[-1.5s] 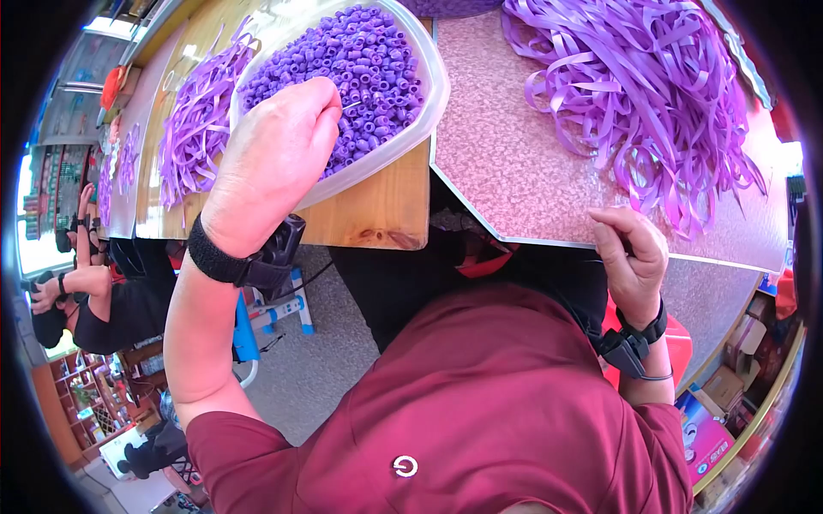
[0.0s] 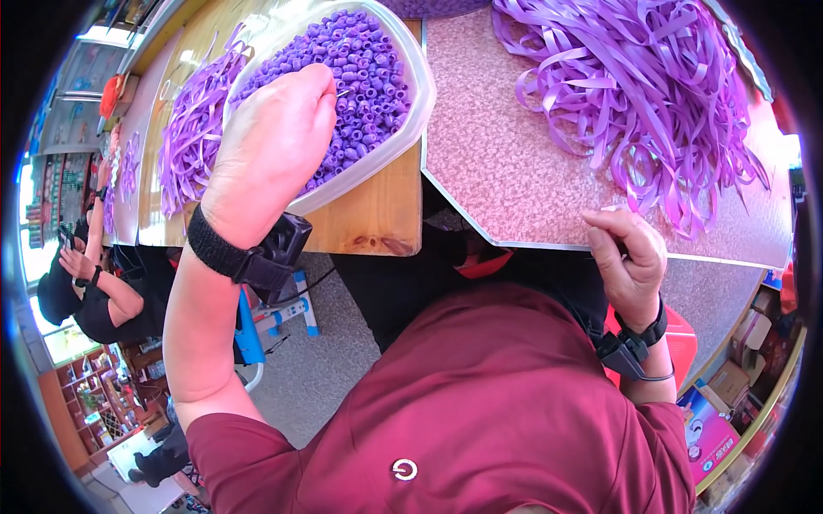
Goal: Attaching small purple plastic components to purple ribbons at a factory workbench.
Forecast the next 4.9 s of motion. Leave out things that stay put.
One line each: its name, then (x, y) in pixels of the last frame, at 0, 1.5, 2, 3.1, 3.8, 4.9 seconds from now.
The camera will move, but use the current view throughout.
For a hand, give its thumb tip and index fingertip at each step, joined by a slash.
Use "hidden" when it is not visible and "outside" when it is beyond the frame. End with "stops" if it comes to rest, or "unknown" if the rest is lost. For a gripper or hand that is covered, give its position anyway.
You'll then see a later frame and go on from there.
thin metal threading needle: (342, 93) (355, 84) (365, 79) hidden (461, 233) (505, 280)
purple plastic barrel bead: hidden hidden hidden hidden (462, 240) (523, 269)
left hand: (325, 93)/(319, 94) (333, 91)/(343, 81) (343, 89)/(353, 81) (276, 184)/(286, 165) (426, 258)/(433, 239) (482, 287)/(493, 279)
right hand: (595, 227)/(590, 215) (591, 231)/(587, 221) (589, 228)/(587, 215) (375, 94)/(373, 80) (468, 256)/(444, 217) (517, 284)/(504, 262)

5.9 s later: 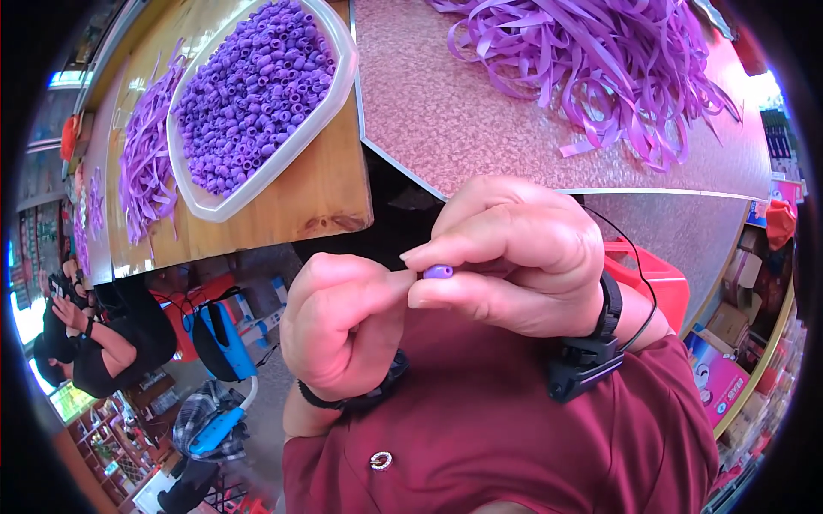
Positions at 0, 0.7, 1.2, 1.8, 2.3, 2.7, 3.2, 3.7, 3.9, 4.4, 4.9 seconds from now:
thin metal threading needle: hidden (385, 242) (343, 261) (361, 249) (366, 224) (464, 209) (473, 218) (461, 227) (457, 231) (437, 239) (461, 241)
purple plastic barrel bead: (438, 272) (377, 254) (337, 271) (353, 259) (347, 245) (444, 230) (456, 234) (448, 243) (446, 245) (429, 250) (450, 251)
small purple plastic cap: hidden hidden hidden hidden (437, 77) (484, 199) (495, 204) hidden hidden hidden hidden
left hand: (410, 287)/(400, 281) (374, 258)/(374, 238) (336, 279)/(332, 263) (348, 266)/(349, 247) (336, 250)/(331, 218) (418, 236)/(432, 205) (431, 241)/(446, 213) (443, 257)/(469, 219) (434, 256)/(452, 226) (414, 258)/(428, 230) (431, 262)/(451, 234)
right hand: (412, 301)/(410, 265) (434, 54)/(436, 41) outside outside (456, 53)/(378, 54) (500, 188)/(443, 173) (510, 192)/(457, 181) (481, 240)/(450, 185) (504, 245)/(483, 213) (568, 196)/(567, 165) (586, 195)/(585, 192)

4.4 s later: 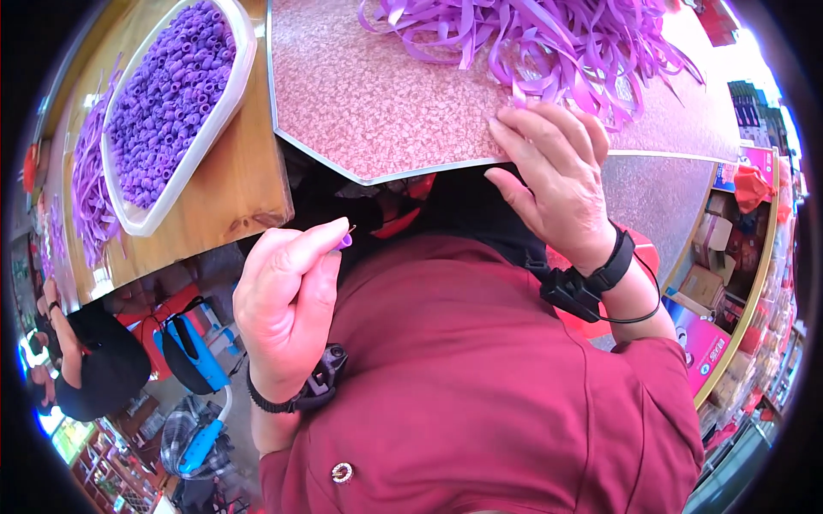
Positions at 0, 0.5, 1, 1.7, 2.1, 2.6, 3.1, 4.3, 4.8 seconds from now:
thin metal threading needle: (351, 229) (377, 228) (411, 215) (418, 220) (420, 229) (443, 231) (450, 217) hidden (449, 233)
purple plastic barrel bead: (343, 242) (365, 241) (396, 230) (406, 232) (408, 240) (428, 243) (408, 233) hidden (405, 242)
purple satin ribbon: (530, 99) (530, 99) (530, 99) (496, 148) (511, 143) (547, 118) (522, 130) (516, 138) (496, 163)
left hand: (330, 252)/(337, 221) (348, 255)/(362, 222) (378, 241)/(400, 205) (383, 247)/(406, 210) (387, 256)/(406, 220) (400, 254)/(426, 219) (414, 245)/(423, 187) (410, 223)/(420, 189) (396, 256)/(369, 264)
right hand: (506, 167)/(502, 132) (527, 163)/(523, 160) (527, 129)/(523, 93) (512, 164)/(507, 146) (523, 162)/(520, 149) (508, 188)/(511, 167) (482, 219)/(467, 185) (452, 223)/(447, 205) (448, 258)/(441, 224)

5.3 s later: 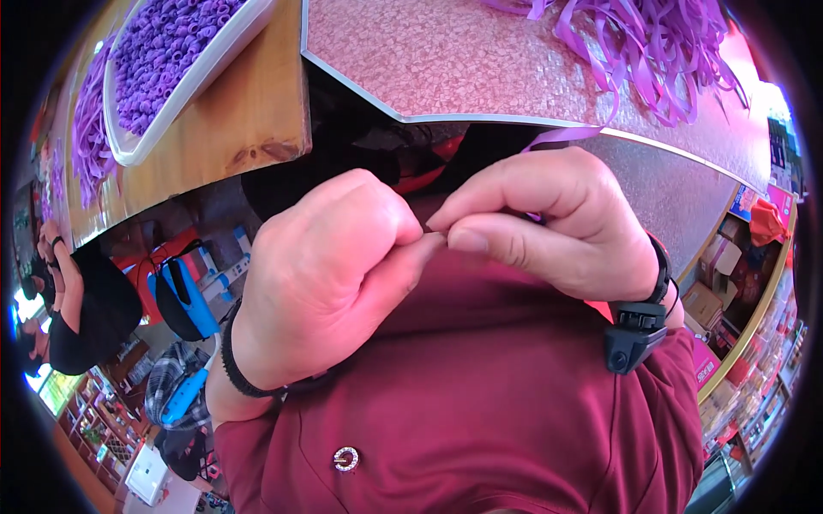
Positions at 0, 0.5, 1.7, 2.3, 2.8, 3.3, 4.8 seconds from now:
thin metal threading needle: (295, 236) (200, 268) (253, 259) hidden hidden hidden (169, 53)
purple satin ribbon: (561, 135) (368, 189) (267, 250) (260, 235) (165, 210) hidden hidden
left hand: (425, 238)/(400, 240) (195, 273)/(179, 277) (246, 273)/(239, 253) (251, 275)/(235, 236) (72, 253)/(88, 253) unknown
right hand: (465, 248)/(446, 223) (598, 133)/(574, 119) (282, 263)/(261, 240) (246, 208)/(256, 159) (376, 165)/(339, 115) (493, 98)/(473, 72) (502, 102)/(484, 83)

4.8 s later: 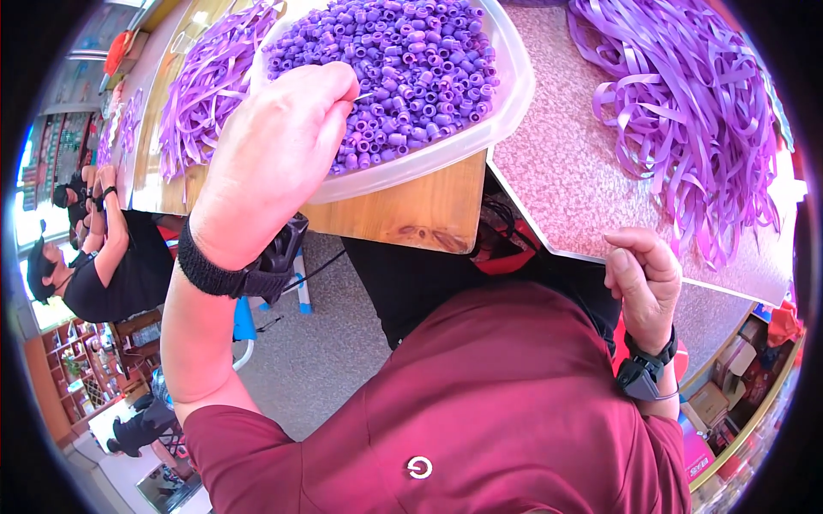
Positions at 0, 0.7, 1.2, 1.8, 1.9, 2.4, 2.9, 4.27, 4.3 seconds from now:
thin metal threading needle: (363, 96) (387, 98) (407, 100) (419, 101) (417, 101) (423, 101) hidden (510, 285) (503, 287)
left hand: (340, 103)/(340, 95) (350, 107)/(374, 85) (370, 111)/(389, 93) (381, 112)/(400, 98) (379, 110)/(398, 96) (388, 105)/(415, 87) (384, 110)/(413, 88) (479, 297)/(497, 285) (472, 298)/(487, 285)
right hand: (615, 253)/(607, 233) (613, 255)/(605, 235) (564, 225)/(556, 212) (557, 227)/(551, 212) (555, 229)/(549, 214) (555, 230)/(549, 216) (555, 228)/(547, 213) (634, 87)/(609, 64) (624, 15)/(597, 9)

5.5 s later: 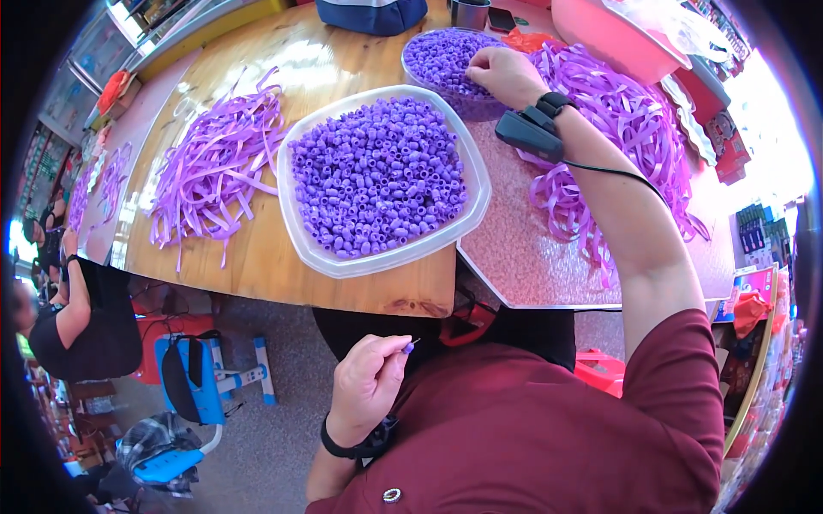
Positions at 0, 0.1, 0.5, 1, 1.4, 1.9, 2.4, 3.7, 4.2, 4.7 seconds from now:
thin metal threading needle: (415, 341) (417, 342) (462, 331) (539, 325) (543, 328) (520, 331) (499, 333) hidden hidden hidden
purple plastic barrel bead: (408, 348) (410, 349) (451, 337) (526, 334) (531, 336) (511, 338) (493, 340) (492, 326) (528, 349) (529, 357)
small purple plastic cap: hidden hidden (539, 190) (543, 314) (553, 321) hidden hidden (496, 335) (532, 355) hidden
purple satin ribbon: hidden hidden hidden hidden hidden hidden hidden (542, 322) (554, 329) (553, 344)
left hand: (401, 354)/(406, 339) (404, 356)/(409, 340) (442, 339)/(451, 322) (507, 337)/(520, 318) (514, 340)/(529, 322) (501, 345)/(528, 320) (483, 346)/(499, 328) (479, 343)/(497, 316) (518, 360)/(530, 337) (515, 366)/(533, 345)
right hand: (472, 75)/(474, 71) (479, 68)/(484, 62) (555, 191)/(527, 171) (552, 308)/(532, 298) (566, 318)/(547, 308) (536, 341)/(533, 319) (562, 322)/(569, 308) (573, 313)/(571, 303) (569, 317)/(548, 295) (552, 307)/(527, 300)

